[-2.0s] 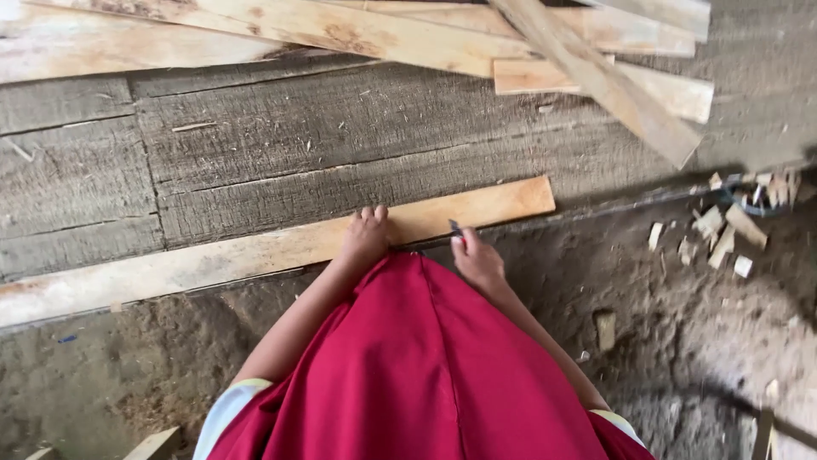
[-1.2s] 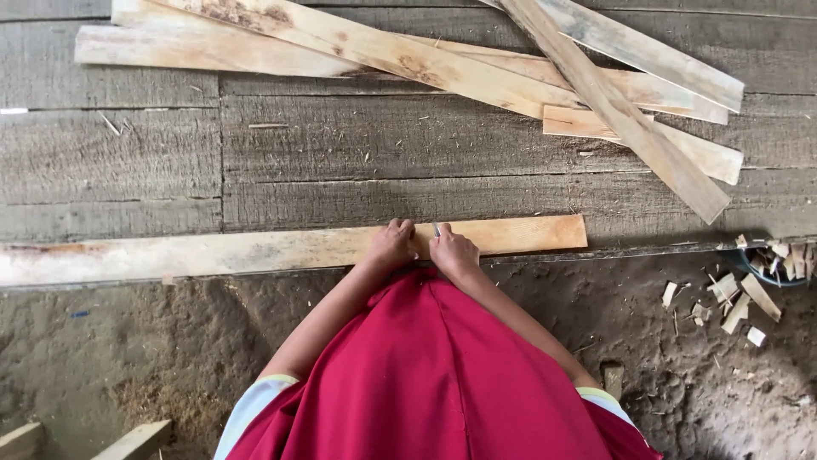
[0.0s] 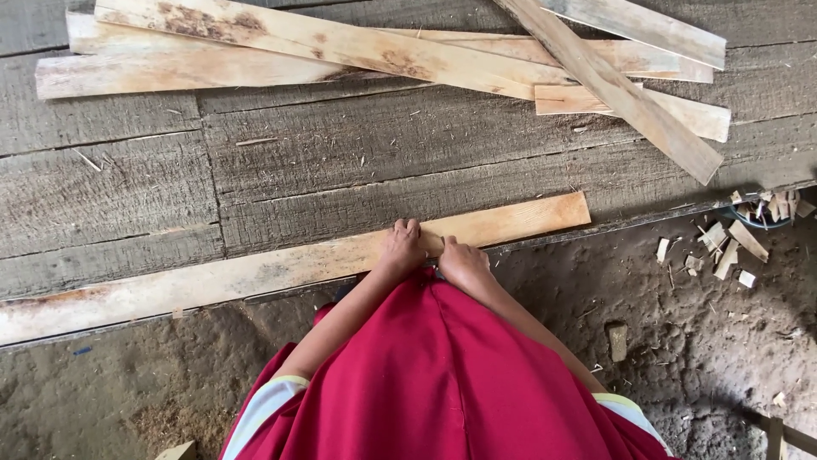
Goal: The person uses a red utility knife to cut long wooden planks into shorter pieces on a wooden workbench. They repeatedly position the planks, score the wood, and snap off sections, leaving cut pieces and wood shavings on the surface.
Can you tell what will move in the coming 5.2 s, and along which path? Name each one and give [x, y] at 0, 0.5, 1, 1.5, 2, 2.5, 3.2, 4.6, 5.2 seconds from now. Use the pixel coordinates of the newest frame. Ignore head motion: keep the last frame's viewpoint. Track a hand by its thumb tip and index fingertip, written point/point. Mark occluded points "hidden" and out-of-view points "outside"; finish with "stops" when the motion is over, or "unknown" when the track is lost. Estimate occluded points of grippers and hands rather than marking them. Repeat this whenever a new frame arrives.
red utility knife: [442, 248] [445, 259] [458, 263] [466, 276] [445, 255] [499, 210] [572, 148] [470, 224] [463, 224]
long pale plank with gray and rust stains: [214, 281] [212, 281] [211, 281] [212, 281] [210, 279] [212, 257] [227, 249] [215, 253] [215, 253]
short wood slat with reddish streak: [582, 100] [582, 100] [582, 100] [582, 100] [582, 100] [582, 100] [582, 100] [407, 185] [416, 189]
left hand: [422, 252]/[415, 236] [423, 254]/[415, 236] [420, 254]/[413, 236] [421, 252]/[414, 235] [423, 253]/[415, 231] [423, 226]/[420, 193] [421, 217]/[421, 193] [413, 195]/[407, 186] [433, 217]/[417, 183]
right hand: [449, 251]/[451, 251] [447, 260]/[451, 263] [442, 237]/[448, 235] [438, 232]/[447, 229] [451, 257]/[454, 258] [448, 222]/[451, 220] [549, 130]/[558, 120] [453, 230]/[453, 219] [448, 235]/[449, 230]

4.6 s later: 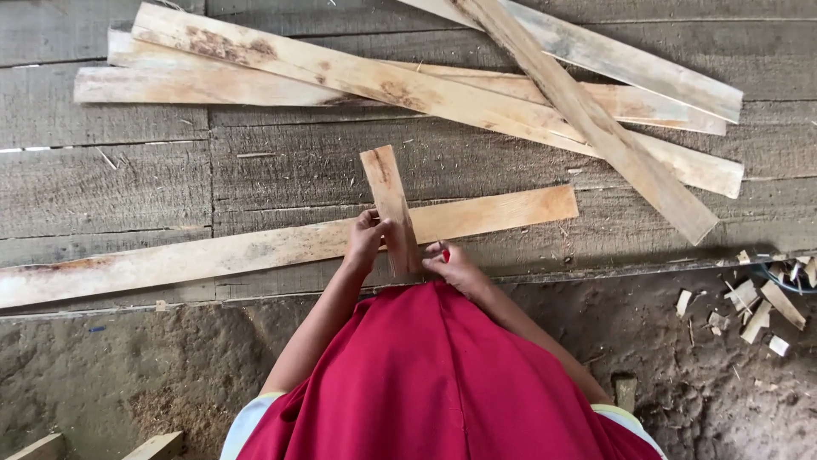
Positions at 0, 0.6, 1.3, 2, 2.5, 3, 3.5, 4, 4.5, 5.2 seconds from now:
red utility knife: [446, 256] [442, 255] [452, 256] [458, 261] [430, 229] [421, 222] [431, 252] [420, 237] [425, 250] [419, 217]
left hand: [391, 221]/[388, 212] [410, 245]/[398, 209] [408, 247]/[400, 210] [410, 250]/[400, 210] [413, 255]/[408, 211] stops
right hand: [426, 260]/[430, 249] [425, 265]/[428, 259] [432, 261]/[445, 246] [441, 243]/[449, 240] [416, 229]/[429, 230] [413, 224]/[425, 223] [410, 223]/[421, 221] [421, 245]/[430, 242] [421, 258]/[434, 257] [411, 222]/[423, 222]

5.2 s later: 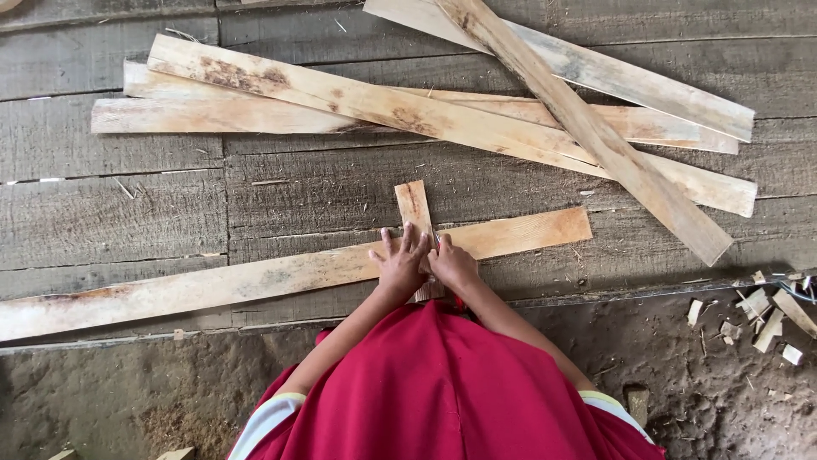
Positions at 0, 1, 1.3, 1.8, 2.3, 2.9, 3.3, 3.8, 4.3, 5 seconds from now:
red utility knife: [437, 245] [442, 272] [445, 281] [444, 247] [455, 292] [459, 301] [459, 309] [458, 290] [492, 276] [501, 284]
right hand: [430, 251]/[441, 249] [445, 282]/[452, 276] [445, 288]/[452, 285] [434, 255]/[445, 252] [429, 251]/[440, 248] [435, 262]/[441, 261] [446, 276]/[449, 272] [451, 304]/[455, 297] [496, 247]/[501, 254] [501, 251]/[508, 255]

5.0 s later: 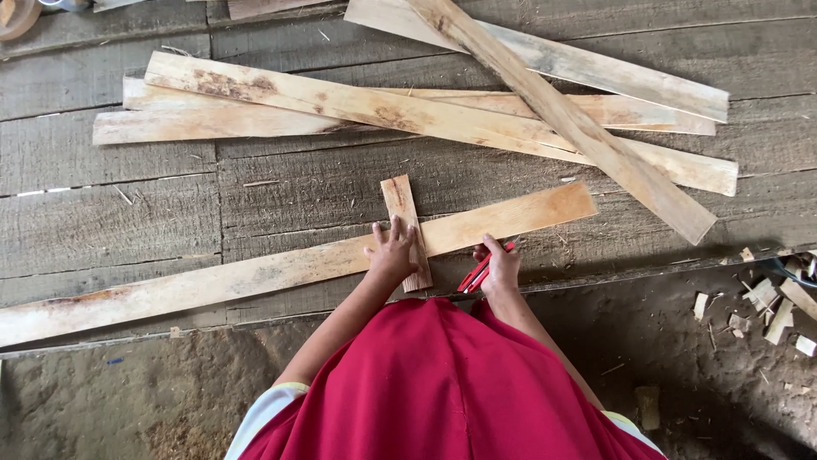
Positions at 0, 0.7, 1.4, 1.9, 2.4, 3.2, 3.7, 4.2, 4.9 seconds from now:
red utility knife: [486, 268] [498, 253] [428, 236] [425, 232] [449, 294] hidden hidden [443, 272] [426, 240]
orange-tinted plank section: [509, 217] [519, 203] [542, 198] stops
short wood slat with reddish streak: [406, 233] [405, 232] [407, 233] [407, 231] [406, 232] [406, 229] [452, 203] stops
left hand: [417, 270]/[411, 230] [417, 269]/[410, 229] [417, 269]/[411, 228] [417, 270]/[411, 229] [418, 268]/[412, 229] [410, 273]/[398, 229] [403, 264]/[403, 232] [401, 262]/[403, 235] [377, 257]/[375, 232]
right hand: [485, 235]/[493, 240] [500, 221]/[507, 225] [418, 243]/[432, 240] [414, 242]/[431, 227] [425, 255]/[431, 250] [419, 262]/[442, 239] [453, 238]/[468, 224] [419, 244]/[431, 236] [415, 258]/[424, 226]

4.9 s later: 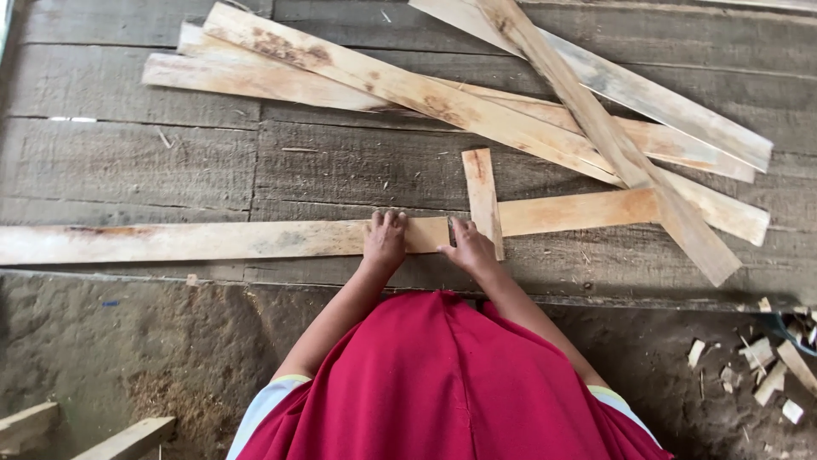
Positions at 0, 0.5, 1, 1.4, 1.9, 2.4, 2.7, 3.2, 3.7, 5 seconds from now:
red utility knife: [453, 234] [442, 254] [453, 264] [447, 266] [434, 256] [471, 244] [494, 242] [545, 216] [556, 208] [643, 187]
long pale plank with gray and rust stains: [230, 240] [201, 250] [205, 260] [197, 262] [195, 262] [211, 261] [224, 260] [262, 262] [263, 264] [282, 261]
short wood slat with reddish streak: [483, 204] [483, 204] [483, 204] [483, 204] [483, 204] [485, 205] [486, 205] [509, 188] [512, 185] [510, 178]
brownish medium-length plank: [604, 132] [604, 132] [604, 132] [604, 132] [604, 132] [604, 132] [604, 132] [604, 132] [604, 132] [642, 134]
left hand: [399, 243]/[402, 218] [385, 257]/[381, 241] [382, 267]/[382, 253] [380, 274]/[379, 255] [371, 267]/[376, 257] [386, 259]/[389, 251] [441, 266]/[441, 255] [475, 266]/[476, 250] [480, 268]/[475, 244] [575, 245]/[561, 244]
right hand: [439, 250]/[453, 220] [429, 276]/[438, 244] [433, 274]/[439, 250] [426, 269]/[438, 252] [427, 268]/[436, 254] [462, 255]/[472, 241] [479, 260]/[500, 238] [542, 233]/[546, 212] [557, 223]/[563, 205] [628, 192]/[648, 175]

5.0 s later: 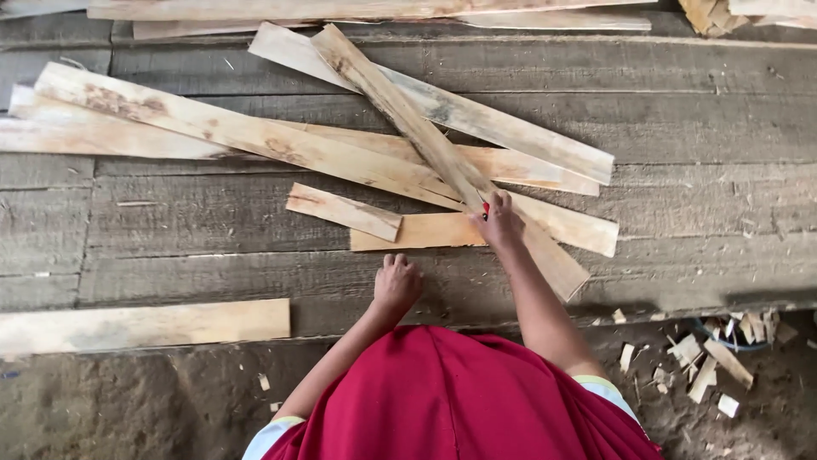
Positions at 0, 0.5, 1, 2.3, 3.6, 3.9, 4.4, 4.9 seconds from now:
red utility knife: [486, 210] [513, 176] [477, 180] [490, 240] [508, 257] [520, 263] [556, 270] [542, 284]
brownish medium-length plank: [449, 162] [470, 145] [496, 117] stops
long pale plank with dark knots: [315, 152] [315, 152] [329, 156] [274, 206] [251, 198] [269, 180] [324, 202] [373, 206]
left hand: [422, 276]/[412, 275] [430, 256]/[422, 240] [427, 256]/[423, 245] [338, 212]/[333, 219] [313, 207]/[307, 210] [331, 196]/[327, 190] [400, 218]/[398, 214] [440, 222]/[439, 222]
right hand: [472, 216]/[490, 198] [512, 184]/[512, 177] [467, 198]/[478, 179] [479, 261]/[479, 257] [518, 222]/[516, 230] [526, 228]/[525, 234] [576, 243]/[580, 250] [565, 247]/[559, 262]

